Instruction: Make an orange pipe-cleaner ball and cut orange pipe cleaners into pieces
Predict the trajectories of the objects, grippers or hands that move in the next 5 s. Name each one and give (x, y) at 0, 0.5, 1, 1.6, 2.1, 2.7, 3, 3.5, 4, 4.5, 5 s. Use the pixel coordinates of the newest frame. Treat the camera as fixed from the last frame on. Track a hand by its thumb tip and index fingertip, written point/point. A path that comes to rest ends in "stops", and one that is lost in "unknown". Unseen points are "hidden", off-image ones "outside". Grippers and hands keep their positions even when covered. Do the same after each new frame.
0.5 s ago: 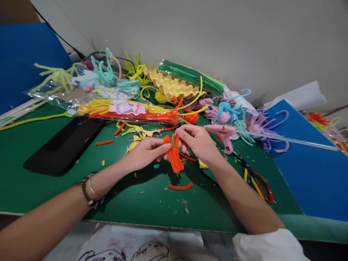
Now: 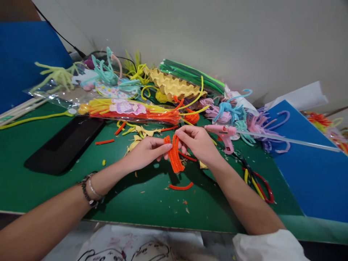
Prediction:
bundle of orange pipe-cleaner pieces: (175, 155) (170, 157) (168, 151) (165, 150) stops
pink hot glue gun: (225, 133) (225, 133) (225, 133) (234, 122) (224, 116) (222, 116) (221, 117) (221, 117) (222, 118) (222, 120) (225, 119)
left hand: (174, 147)/(167, 158) (176, 152)/(173, 156) (174, 145)/(168, 153) stops
right hand: (174, 131)/(177, 140) (170, 135)/(170, 140) (224, 149)/(229, 158) (222, 129)/(226, 131) (218, 124)/(222, 125) (217, 123)/(220, 124) (217, 123)/(219, 122) (218, 125)/(218, 121) (219, 127)/(218, 125) (220, 129)/(219, 126) (221, 128)/(224, 125)

